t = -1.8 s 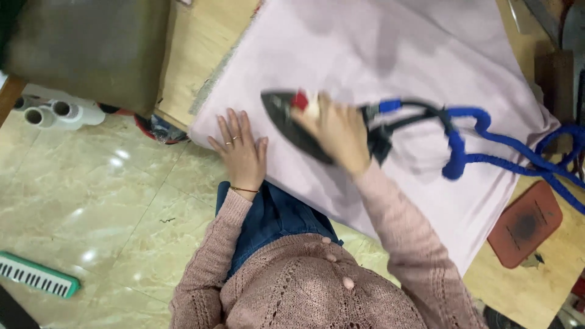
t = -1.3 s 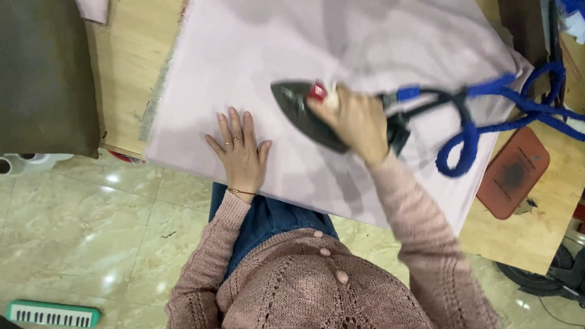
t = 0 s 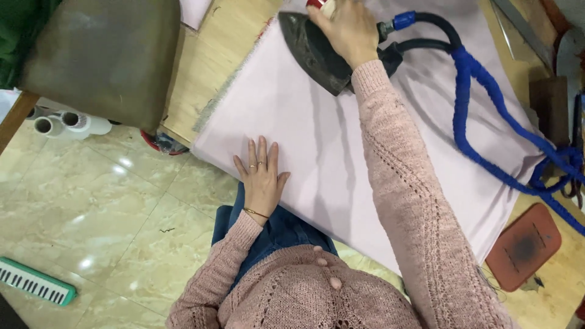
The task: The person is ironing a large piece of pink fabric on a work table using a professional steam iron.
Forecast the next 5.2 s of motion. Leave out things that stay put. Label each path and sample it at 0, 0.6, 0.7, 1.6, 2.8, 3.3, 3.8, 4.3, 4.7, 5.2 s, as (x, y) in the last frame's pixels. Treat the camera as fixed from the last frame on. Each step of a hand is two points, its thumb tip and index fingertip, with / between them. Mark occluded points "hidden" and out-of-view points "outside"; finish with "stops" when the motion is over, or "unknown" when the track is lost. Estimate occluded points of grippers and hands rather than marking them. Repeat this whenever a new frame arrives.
black steam iron with red handle and blue hose: (334, 48) (371, 170) (388, 161) hidden (460, 137) (459, 128) (411, 244) (473, 190) (477, 180) (476, 178)
left hand: (288, 173)/(275, 143) (312, 167)/(303, 136) (316, 166)/(310, 136) (313, 176)/(311, 150) (335, 181)/(335, 156) (334, 184)/(334, 158) (344, 187)/(351, 159) stops
right hand: (310, 7)/outside (352, 152)/(375, 153) (370, 140)/(391, 145) unknown

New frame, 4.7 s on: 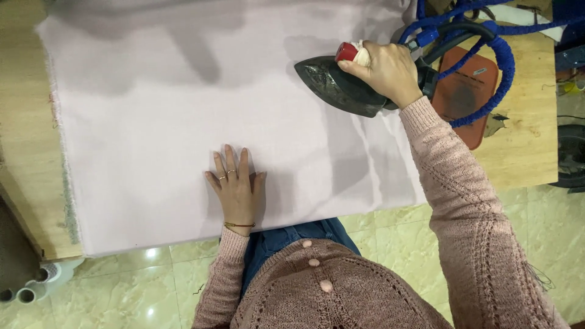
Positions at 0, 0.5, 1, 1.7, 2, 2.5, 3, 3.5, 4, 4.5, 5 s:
black steam iron with red handle and blue hose: (361, 80) (359, 79) (361, 79) (323, 146) (308, 86) (300, 77) (301, 76) (297, 68) (279, 88) (279, 157) (248, 119)
left hand: (263, 172)/(244, 150) (262, 173)/(245, 150) (263, 176)/(245, 154) (253, 171)/(232, 148) (249, 172)/(228, 151) (248, 175)/(226, 154) (249, 175)/(228, 153) (250, 175)/(229, 152) (245, 176)/(221, 157) (228, 176)/(199, 157) (209, 178)/(178, 162)
right hand: (341, 63)/(366, 57) (338, 62)/(365, 56) (339, 61)/(366, 56) (297, 159)/(318, 138) (276, 76)/(307, 64) (268, 64)/(299, 49) (268, 65)/(299, 49) (262, 52)/(292, 41) (241, 77)/(275, 64) (250, 167)/(273, 145) (212, 120)/(236, 98)

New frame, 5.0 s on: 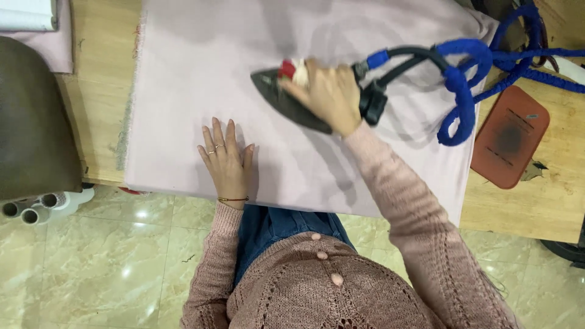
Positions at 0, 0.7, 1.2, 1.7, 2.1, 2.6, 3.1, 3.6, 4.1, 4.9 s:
black steam iron with red handle and blue hose: (314, 96) (291, 114) (290, 112) (297, 157) (302, 71) (299, 114) (304, 143) (413, 210) (527, 197) (520, 142)
left hand: (252, 145)/(231, 121) (239, 142)/(214, 120) (232, 141)/(206, 119) (217, 142)/(193, 122) (217, 150)/(199, 130) (218, 146)/(199, 128) (230, 147)/(211, 128) (242, 138)/(228, 115) (239, 134)/(223, 113) (140, 140)/(113, 132)
right hand: (281, 87)/(308, 74) (255, 114)/(282, 98) (254, 115)/(280, 97) (261, 171)/(284, 149) (261, 54)/(295, 39) (263, 113)/(289, 96) (272, 152)/(295, 131) (409, 195)/(434, 185) (544, 165)/(567, 186) (501, 139)/(535, 134)

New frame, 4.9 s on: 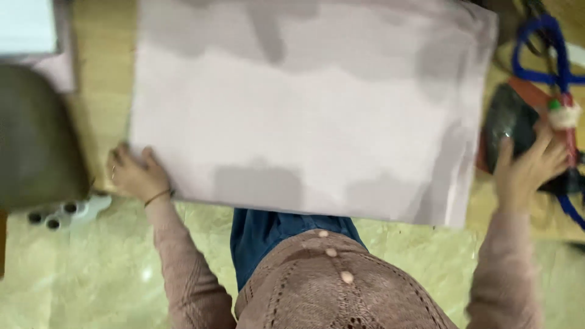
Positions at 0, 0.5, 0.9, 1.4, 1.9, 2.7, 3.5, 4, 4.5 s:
large piece of pink fabric: (306, 105) (310, 109) (305, 112) (301, 110) (293, 120) (305, 114) (299, 104) (295, 134) (301, 136)
left hand: (146, 151)/(120, 144) (142, 133)/(125, 129) (146, 128)/(138, 129) (141, 124)/(135, 123) (94, 190)/(96, 178) (140, 180)/(135, 197) (164, 121)/(155, 130) (161, 157)/(162, 150) (196, 108)/(190, 109)
right hand: (506, 135)/(543, 129) (457, 182)/(472, 179) (460, 174)/(459, 183) (459, 169)/(462, 169) (463, 223)/(459, 217) (454, 209)/(449, 210) (438, 53)/(444, 57) (488, 132)/(489, 133) (485, 135)/(490, 131)

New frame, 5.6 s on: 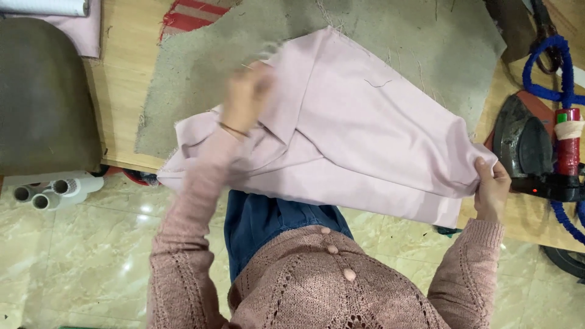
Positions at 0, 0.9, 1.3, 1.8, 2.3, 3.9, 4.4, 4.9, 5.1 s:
large piece of pink fabric: (334, 137) (329, 133) (325, 131) (330, 132) (328, 131) hidden hidden (308, 95) (308, 89)
left hand: (273, 85)/(275, 76) (309, 129)/(299, 102) (306, 122)/(303, 121) (290, 105)/(290, 101) (314, 117)/(314, 104) unknown
right hand: (477, 156)/(479, 152) (470, 154)/(469, 150) (467, 151)/(487, 144) (321, 146)/(321, 141) (312, 111)/(325, 94) unknown

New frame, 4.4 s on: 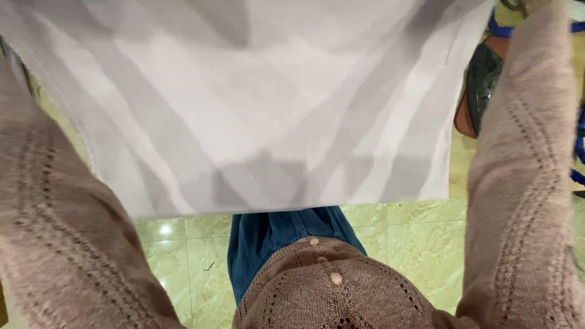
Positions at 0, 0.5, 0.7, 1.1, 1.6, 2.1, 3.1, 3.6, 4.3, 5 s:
black steam iron with red handle and blue hose: (486, 87) (486, 87) (486, 87) (486, 87) (506, 82) (351, 115) (267, 92) (240, 128) (282, 103) (365, 56)

